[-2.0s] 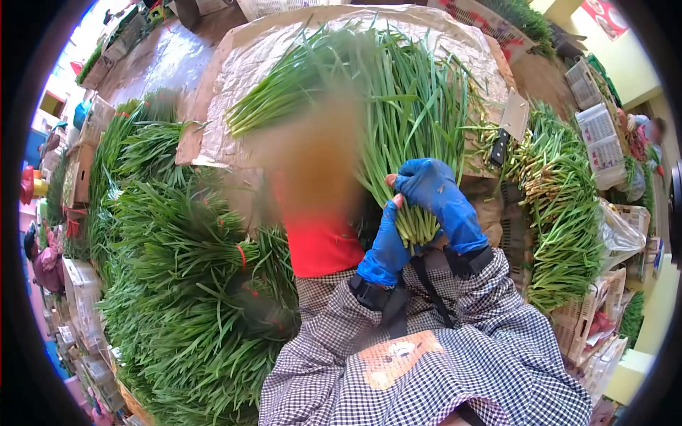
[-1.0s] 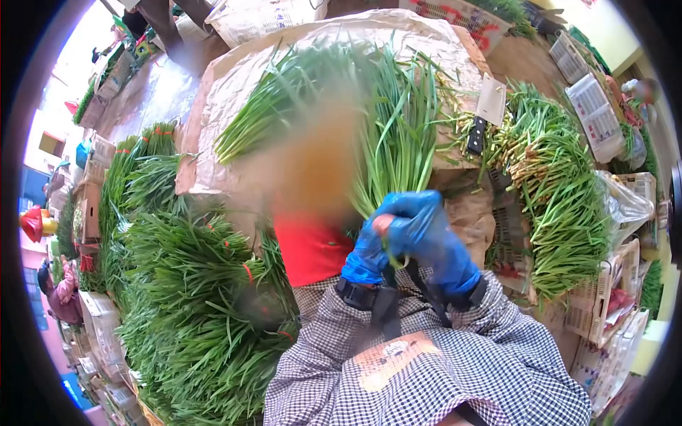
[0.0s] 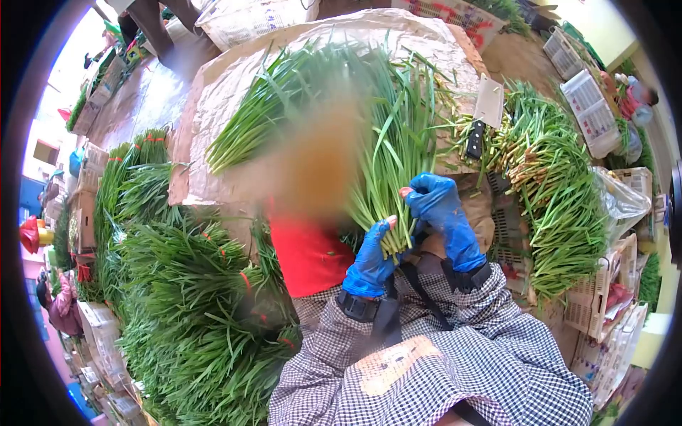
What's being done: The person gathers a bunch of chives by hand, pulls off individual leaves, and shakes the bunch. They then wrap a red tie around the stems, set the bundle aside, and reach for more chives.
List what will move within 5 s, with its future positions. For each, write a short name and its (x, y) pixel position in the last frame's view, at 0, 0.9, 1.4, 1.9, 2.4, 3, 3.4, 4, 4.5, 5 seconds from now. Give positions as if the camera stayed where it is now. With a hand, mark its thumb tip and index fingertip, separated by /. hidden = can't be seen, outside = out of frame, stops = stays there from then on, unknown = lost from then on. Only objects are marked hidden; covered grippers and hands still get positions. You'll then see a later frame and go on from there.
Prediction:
bunch of green chives: (392, 154) (400, 171) (396, 168) (393, 139) (438, 147) (420, 152) (420, 151) (415, 153) stops
left hand: (388, 221)/(401, 217) (374, 207)/(408, 201) (360, 205)/(404, 202) (401, 223)/(400, 213) (424, 242)/(405, 196) (423, 222)/(418, 212) (420, 221)/(421, 215) (412, 220)/(420, 216) (410, 221)/(419, 215) (418, 227)/(419, 217)
right hand: (402, 193)/(409, 194) (412, 276)/(414, 274) (407, 259)/(415, 272) (403, 229)/(405, 198) (414, 215)/(411, 196) (418, 200)/(415, 201) (425, 205)/(428, 214) (419, 200)/(429, 206) stops

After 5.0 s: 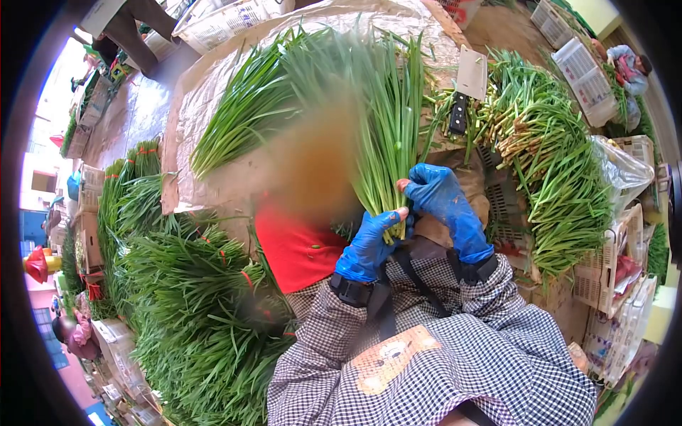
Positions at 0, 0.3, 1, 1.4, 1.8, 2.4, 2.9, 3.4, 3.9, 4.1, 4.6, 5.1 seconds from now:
bunch of green chives: (388, 136) (391, 137) (394, 131) (385, 128) (394, 148) (400, 139) (395, 140) (393, 146) (399, 132) (393, 126) (397, 111) (392, 127)
single chive leaf: hidden hidden hidden hidden hidden hidden (441, 141) (454, 152) (501, 176) (490, 212) hidden hidden
left hand: (400, 211)/(401, 201) (397, 207)/(404, 198) (401, 207)/(406, 200) (406, 215)/(402, 202) (380, 196)/(405, 198) (394, 205)/(407, 201) (391, 213)/(404, 204) (389, 212)/(400, 205) (392, 200)/(397, 198) (398, 203)/(403, 197) (420, 218)/(407, 199) (405, 217)/(408, 203)
right hand: (400, 181)/(415, 188) (413, 190)/(419, 199) (443, 190)/(456, 188) (394, 140)/(396, 127) (411, 128)/(407, 131) (425, 135)/(419, 134) (454, 106)/(453, 117) (485, 99)/(471, 104) (548, 119)/(528, 122) (510, 154)/(501, 148) (396, 208)/(415, 168) (400, 201)/(404, 177)

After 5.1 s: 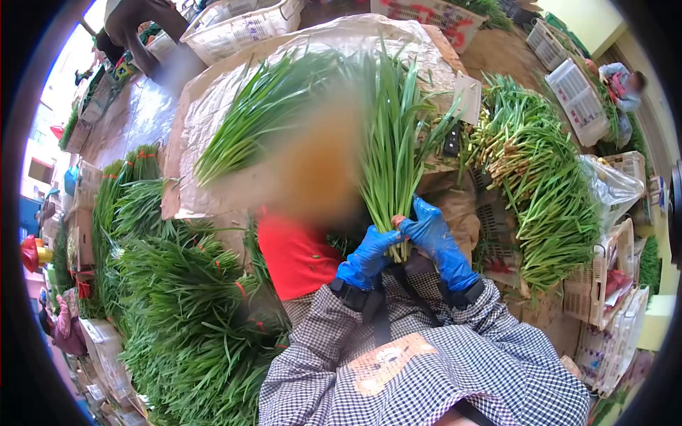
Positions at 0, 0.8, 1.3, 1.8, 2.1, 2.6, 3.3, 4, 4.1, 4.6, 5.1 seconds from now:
bunch of green chives: (392, 149) (399, 154) (395, 158) (387, 152) (401, 153) (413, 149) (407, 158) (407, 173) (408, 173) (396, 173) (395, 175)
left hand: (402, 232)/(404, 220) (418, 243)/(414, 231) (418, 252)/(411, 234) (414, 250)/(405, 234) (412, 249)/(401, 233) (409, 251)/(403, 232) (408, 254)/(403, 245) (388, 237)/(407, 236) (393, 240)/(408, 237) (375, 231)/(393, 227) (367, 228)/(396, 222)
right hand: (397, 218)/(402, 195) (423, 204)/(439, 210) (379, 153)/(381, 130) (369, 112)/(373, 84) (381, 96)/(379, 90) (454, 52)/(447, 54) (479, 166)/(477, 168) (451, 183)/(447, 183) (448, 200)/(447, 194) (399, 216)/(402, 205) (405, 224)/(405, 205)

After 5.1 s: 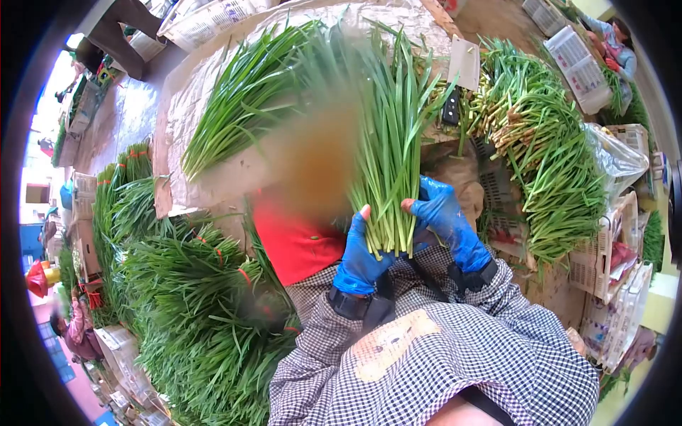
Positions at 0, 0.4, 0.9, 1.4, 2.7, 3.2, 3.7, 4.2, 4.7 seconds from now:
bunch of green chives: (389, 149) (380, 150) (385, 148) (387, 147) (388, 143) (382, 133) (371, 131) (371, 137) (372, 139)
left hand: (362, 209)/(394, 200) (380, 222)/(393, 205) (374, 214)/(400, 205) (381, 213)/(400, 205) (375, 206)/(392, 202) (365, 205)/(385, 201) (367, 204)/(391, 201) (369, 204)/(391, 200) (358, 207)/(385, 196)
right hand: (403, 202)/(402, 181) (397, 197)/(396, 177) (413, 193)/(424, 189) (403, 198)/(413, 197) (439, 218)/(446, 218) (365, 187)/(363, 174) (370, 167)/(359, 149) (375, 172)/(368, 158) (376, 186)/(372, 144)

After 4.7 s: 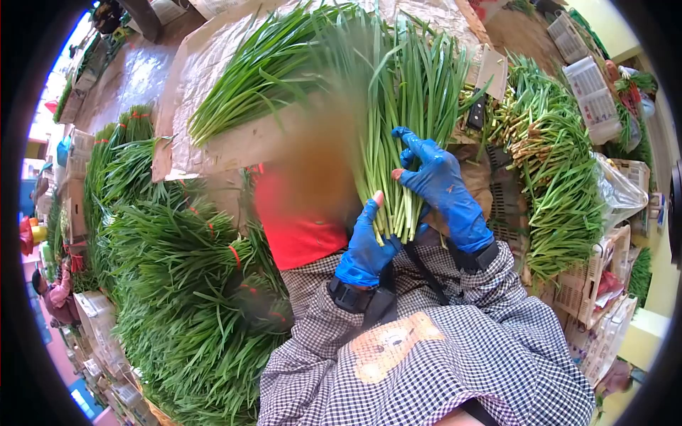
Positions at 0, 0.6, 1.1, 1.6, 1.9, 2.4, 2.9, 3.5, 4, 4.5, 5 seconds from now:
bunch of green chives: (401, 128) (400, 129) (404, 124) (401, 125) (403, 127) (413, 122) (414, 118) (413, 122) (404, 113) (412, 111) (411, 113)
left hand: (375, 195)/(403, 187) (375, 198)/(400, 188) (383, 199)/(403, 193) (386, 198)/(409, 193) (403, 208)/(416, 205) (414, 208)/(422, 206) (385, 200)/(403, 194) (404, 196)/(414, 192) (409, 199)/(413, 196) (404, 193)/(413, 193) (391, 190)/(416, 192)
right hand: (398, 176)/(401, 132) (384, 183)/(380, 132) (390, 176)/(389, 128) (413, 169)/(415, 132) (408, 184)/(407, 161) (395, 178)/(412, 175) (385, 212)/(387, 205) (450, 198)/(451, 194) (388, 132)/(394, 115) (389, 137)/(396, 116) (398, 127)/(398, 133)

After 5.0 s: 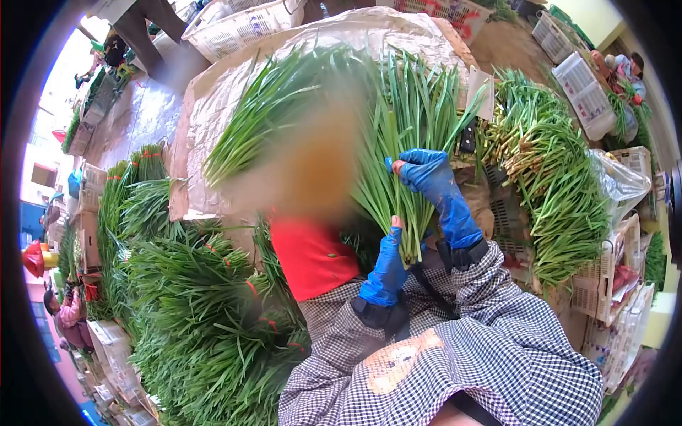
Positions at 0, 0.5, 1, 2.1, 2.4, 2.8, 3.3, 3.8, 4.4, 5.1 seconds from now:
bunch of green chives: (405, 147) (412, 150) (408, 154) (403, 145) (410, 144) (420, 152) (422, 146) (428, 149) (421, 159) (410, 17)
single chive leaf: (395, 162) (400, 176) (453, 196) hidden hidden hidden hidden hidden hidden hidden
left hand: (394, 221)/(418, 220) (388, 217)/(416, 216) (387, 213)/(410, 211) (412, 224)/(418, 219) (418, 228)/(416, 223) (418, 235)/(414, 229) (420, 236)/(415, 227) (416, 237)/(408, 220) (410, 238)/(405, 219) (267, 80)/(271, 45)
right hand: (393, 162)/(395, 168) (399, 178)/(400, 182) (457, 185)/(448, 189) (421, 214)/(429, 215) (419, 220)/(419, 217) (442, 212)/(443, 222) (427, 165)/(422, 150) (434, 97)/(434, 74) (451, 93)/(439, 96) (514, 110)/(508, 96)

